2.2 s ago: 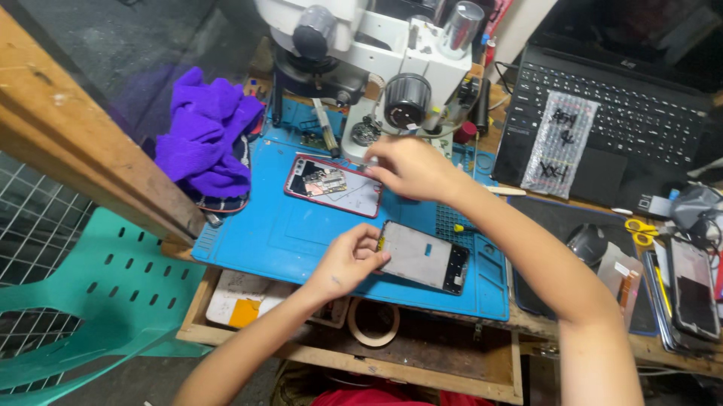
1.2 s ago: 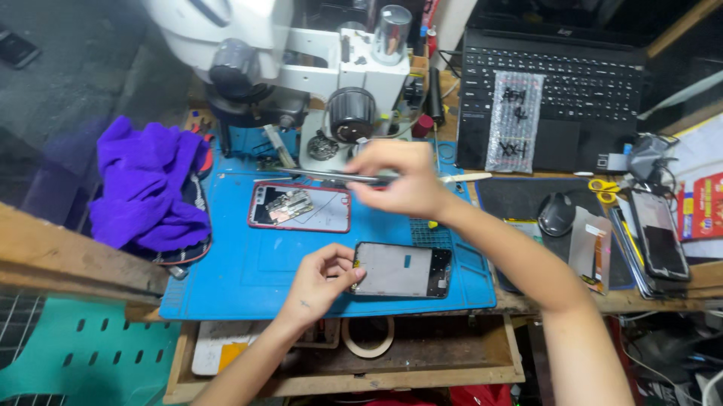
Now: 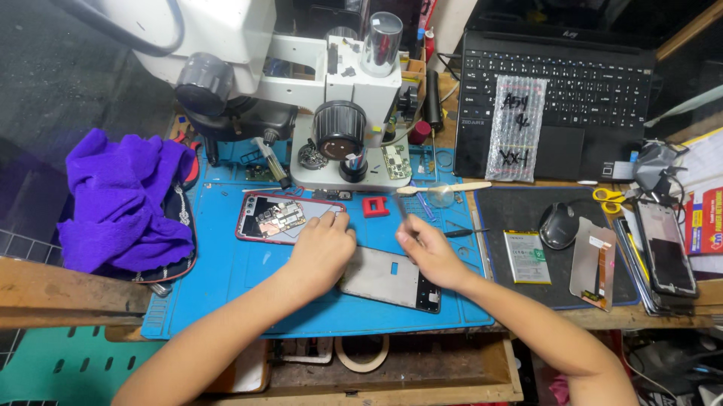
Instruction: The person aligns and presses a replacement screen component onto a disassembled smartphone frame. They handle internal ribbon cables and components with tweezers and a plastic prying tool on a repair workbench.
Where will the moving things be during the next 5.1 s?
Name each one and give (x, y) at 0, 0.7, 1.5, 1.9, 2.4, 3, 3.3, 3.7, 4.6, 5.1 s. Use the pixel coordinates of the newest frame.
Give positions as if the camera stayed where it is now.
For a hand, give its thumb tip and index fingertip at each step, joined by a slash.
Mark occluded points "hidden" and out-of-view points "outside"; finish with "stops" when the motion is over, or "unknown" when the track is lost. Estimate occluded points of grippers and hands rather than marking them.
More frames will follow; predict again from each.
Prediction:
grey and black phone frame: (390, 280) (390, 279) (407, 289) (395, 257) (377, 262) (398, 273) (397, 277) (397, 274) (400, 282) (401, 284)
slim metal prying knife: (402, 214) (407, 219) (445, 181) (455, 181) (463, 172) (463, 204) (436, 206) (419, 227) (440, 230) (440, 232)
left hand: (339, 249)/(340, 243) (265, 167)/(261, 168) (394, 320)/(410, 259) (391, 296)/(383, 229) (377, 247)/(371, 246) (381, 280)/(366, 268) (378, 279)/(363, 220) (375, 295)/(368, 195) (374, 285)/(369, 224) (373, 285)/(368, 223)
right hand: (402, 234)/(402, 240) (414, 227)/(400, 235) (454, 204)/(439, 207) (459, 205)/(444, 197) (473, 194)/(461, 213) (477, 197)/(459, 189) (440, 213)/(426, 203) (400, 224)/(391, 215) (376, 234)/(376, 227) (376, 234)/(375, 227)

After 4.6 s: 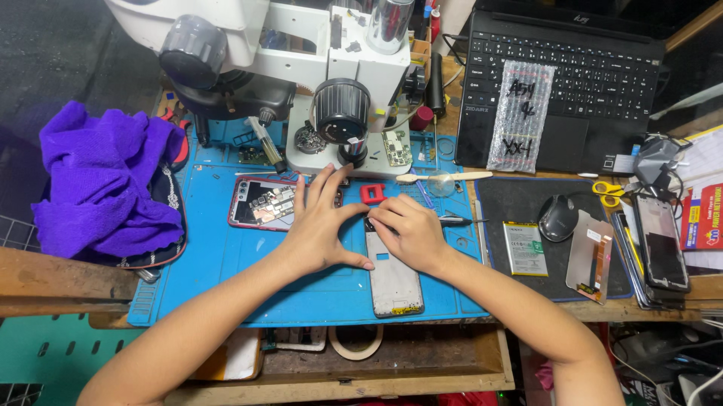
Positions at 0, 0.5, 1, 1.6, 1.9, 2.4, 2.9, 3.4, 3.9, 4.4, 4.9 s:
right hand: (373, 222)/(372, 214) (373, 222)/(371, 214) (373, 225)/(369, 217) (373, 224)/(371, 217) (372, 225)/(370, 217) (373, 231)/(367, 221) (371, 229)/(368, 221) (370, 228)/(367, 221) (375, 239)/(369, 234) (373, 232)/(370, 223) (376, 243)/(370, 239)

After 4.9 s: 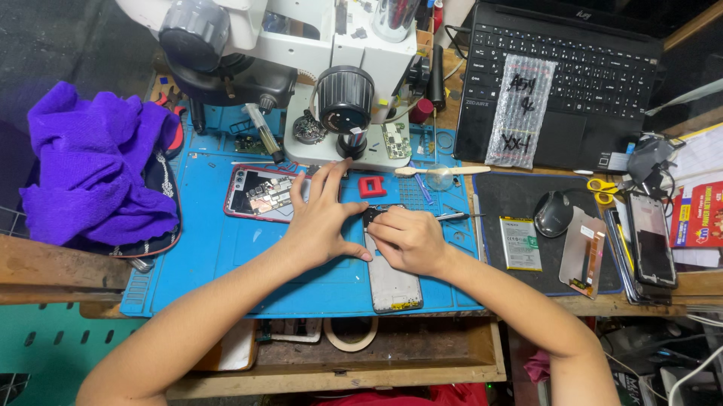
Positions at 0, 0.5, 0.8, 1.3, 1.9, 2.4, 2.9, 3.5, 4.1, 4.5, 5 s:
left hand: (366, 264)/(363, 209) (369, 275)/(363, 210) (370, 279)/(364, 210) stops
right hand: (376, 236)/(370, 231) (375, 234)/(370, 227) (376, 239)/(370, 234) (376, 234)/(372, 227) (375, 251)/(372, 244) (374, 235)/(373, 229) (374, 246)/(369, 236) (378, 256)/(372, 246) (376, 247)/(370, 241) (378, 246)/(373, 241) (375, 262)/(372, 254)

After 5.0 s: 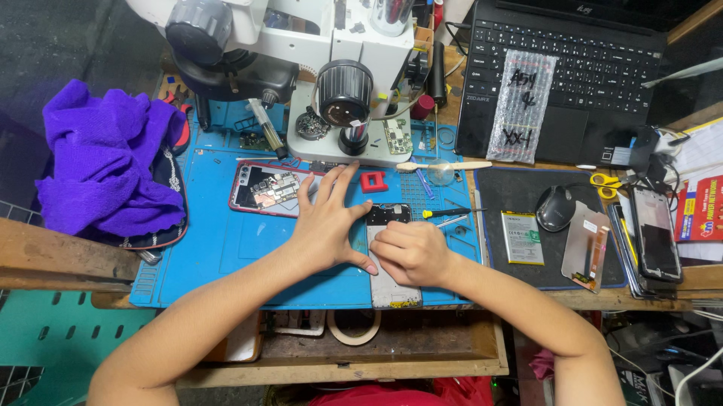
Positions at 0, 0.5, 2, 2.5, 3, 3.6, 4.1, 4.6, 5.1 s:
slim metal prying knife: (439, 226) (440, 223) (437, 222) (438, 225) (439, 228) (440, 242) (441, 237) (440, 237) (434, 235)
left hand: (370, 277)/(367, 207) (366, 313)/(364, 203) (363, 218)/(351, 196) (373, 227)/(357, 203) (373, 228)/(356, 205) (370, 228)/(370, 202) (371, 229)/(372, 203) (377, 242)/(371, 202) (377, 242)/(371, 202)
right hand: (377, 257)/(374, 249) (381, 247)/(378, 243) (377, 248)/(375, 247) (377, 245)/(375, 244) (378, 247)/(374, 245) (376, 271)/(373, 266) (379, 256)/(376, 253) (378, 263)/(373, 258) (382, 277)/(377, 273)

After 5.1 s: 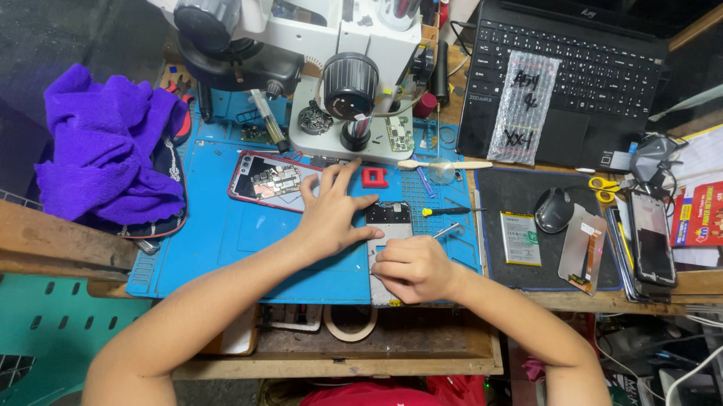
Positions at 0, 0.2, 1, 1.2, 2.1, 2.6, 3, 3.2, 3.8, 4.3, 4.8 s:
slim metal prying knife: (436, 236) (442, 233) (439, 242) (435, 242) (442, 244) (443, 246) (441, 252) (439, 250) (439, 252) stops
right hand: (383, 275)/(378, 272) (380, 257)/(378, 254) (382, 281)/(377, 272) (385, 288)/(378, 281) (381, 270)/(380, 267) (381, 272)/(377, 268) (383, 288)/(377, 278) (384, 292)/(377, 282) (383, 285)/(380, 281) stops

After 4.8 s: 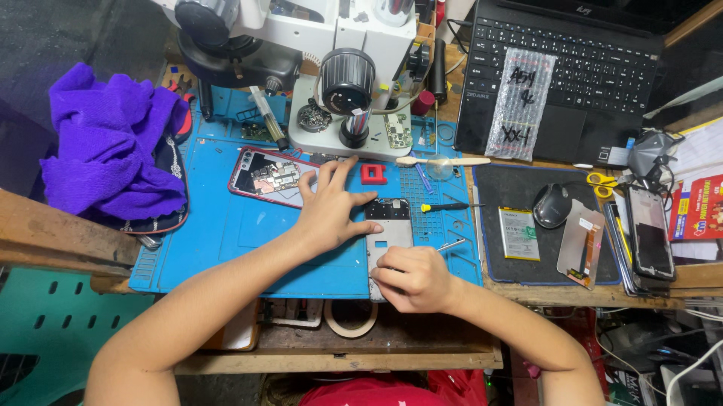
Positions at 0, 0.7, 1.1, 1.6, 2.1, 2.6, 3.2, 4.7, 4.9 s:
right hand: (379, 279)/(375, 275) (379, 280)/(377, 276) (380, 280)/(376, 277) (380, 280)/(377, 276) (379, 279)/(377, 275) (379, 280)/(377, 276) (383, 295)/(376, 285) (384, 300)/(381, 295) (385, 286)/(385, 284)

